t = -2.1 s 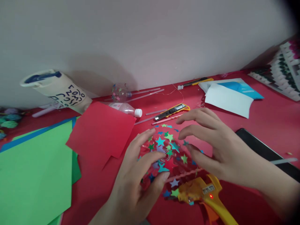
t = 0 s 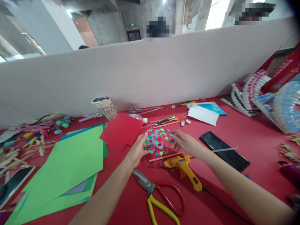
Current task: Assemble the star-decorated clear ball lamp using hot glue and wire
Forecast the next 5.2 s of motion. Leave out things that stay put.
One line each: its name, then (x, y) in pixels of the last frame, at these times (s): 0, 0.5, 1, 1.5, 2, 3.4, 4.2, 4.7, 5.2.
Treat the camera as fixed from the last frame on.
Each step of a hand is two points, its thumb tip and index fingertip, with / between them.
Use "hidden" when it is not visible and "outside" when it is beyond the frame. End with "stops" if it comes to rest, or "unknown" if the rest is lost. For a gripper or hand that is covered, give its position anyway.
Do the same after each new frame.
yellow hot glue gun: (182, 164) (182, 164) (182, 164) (182, 164) (182, 164) (183, 164) (197, 171) stops
small blue paper star: hidden (179, 144) (178, 148) (178, 153) (177, 159) (148, 154) (160, 160) stops
left hand: (149, 134)/(149, 136) (146, 131)/(146, 133) (145, 145)/(141, 139) (165, 167)/(165, 168) (180, 167)/(181, 170) (148, 157)/(148, 161) (159, 163)/(161, 169) stops
right hand: (171, 138)/(170, 136) (180, 137)/(179, 133) (177, 147)/(176, 141) (176, 143)/(175, 137) (183, 160)/(184, 167) (188, 173)/(189, 173) (186, 178)/(186, 181) (184, 179)/(188, 186) (184, 178)/(189, 186)

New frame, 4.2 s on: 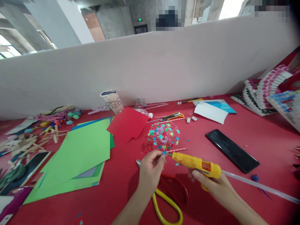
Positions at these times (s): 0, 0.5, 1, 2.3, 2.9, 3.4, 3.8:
yellow hot glue gun: (202, 166) (200, 165) (201, 165) (195, 158) (189, 160) (188, 164) (188, 164)
small blue paper star: (165, 153) (165, 153) (165, 153) (161, 149) (174, 158) (179, 160) (177, 141)
left hand: (164, 155)/(165, 161) (164, 156)/(165, 160) (164, 157)/(165, 162) (162, 152)/(164, 157) (172, 159)/(174, 166) (175, 160)/(177, 165) (175, 155)/(169, 143)
right hand: (191, 171)/(190, 174) (189, 171)/(192, 178) (189, 170)/(194, 179) (192, 170)/(193, 173) (191, 163)/(194, 167) (185, 159)/(180, 161) (178, 137)/(177, 138)

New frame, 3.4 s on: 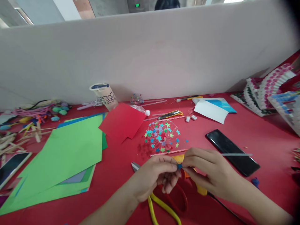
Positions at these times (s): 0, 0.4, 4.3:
small blue paper star: (180, 166) (175, 141) (171, 141)
left hand: (177, 168)/(179, 174) (176, 163)/(168, 145) unknown
right hand: (189, 168)/(183, 170) (180, 140)/(178, 142) (175, 142)/(172, 143)

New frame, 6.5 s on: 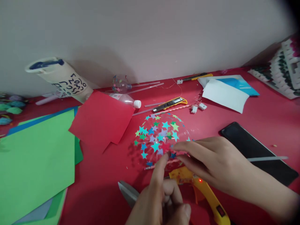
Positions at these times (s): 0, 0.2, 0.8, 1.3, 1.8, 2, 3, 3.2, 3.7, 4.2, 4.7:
clear ball decorated with colorful stars: (162, 141) (158, 140) (159, 140) (162, 140) (161, 141) (161, 142) (162, 143) (161, 143) (162, 143) (162, 144) (158, 148)
small blue paper star: (173, 156) (166, 149) hidden hidden hidden hidden hidden hidden hidden hidden hidden
right hand: (183, 157)/(175, 150) (185, 157)/(177, 149) (193, 145)/(186, 142) (197, 128)/(194, 126) (184, 136)/(179, 129) (184, 136)/(179, 129) (182, 131)/(180, 123) (182, 133)/(179, 124) (182, 134)/(180, 125) (181, 133)/(179, 123) (182, 134)/(178, 118)

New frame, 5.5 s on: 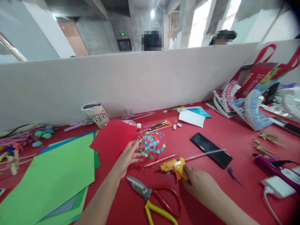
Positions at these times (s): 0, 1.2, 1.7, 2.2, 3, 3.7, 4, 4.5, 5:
clear ball decorated with colorful stars: (152, 144) (152, 145) (152, 145) (152, 145) (150, 146) (156, 155) (163, 161) (166, 165) (168, 160)
yellow hot glue gun: (177, 167) (191, 134) stops
scissors with red and yellow handles: (149, 194) (149, 197) (142, 202) (124, 214) (115, 205) stops
pink patterned paper straw: (160, 161) (160, 161) (160, 161) (160, 161) (182, 146) (198, 150) stops
left hand: (140, 142)/(140, 142) outside/(170, 211) (138, 206)/(148, 200) outside (144, 147)/(145, 146) (147, 158)/(144, 143) (151, 168)/(147, 147) (156, 175)/(154, 156) (165, 186)/(161, 166)
right hand: (184, 177)/(185, 176) (168, 167)/(166, 160) (139, 224)/(139, 189) unknown

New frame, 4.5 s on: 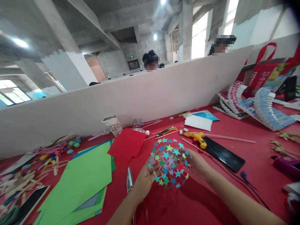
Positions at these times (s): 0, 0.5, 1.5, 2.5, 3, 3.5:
clear ball decorated with colorful stars: (169, 163) (170, 157) (170, 159) (152, 147) (157, 147) (162, 147)
left hand: (161, 172)/(160, 156) (167, 177)/(164, 162) (161, 167)/(159, 166) (147, 156)/(145, 156) unknown
right hand: (178, 149)/(173, 151) (177, 155)/(173, 152) (176, 157)/(171, 154) (176, 160)/(171, 156) (177, 155)/(176, 153) (168, 173)/(169, 176)

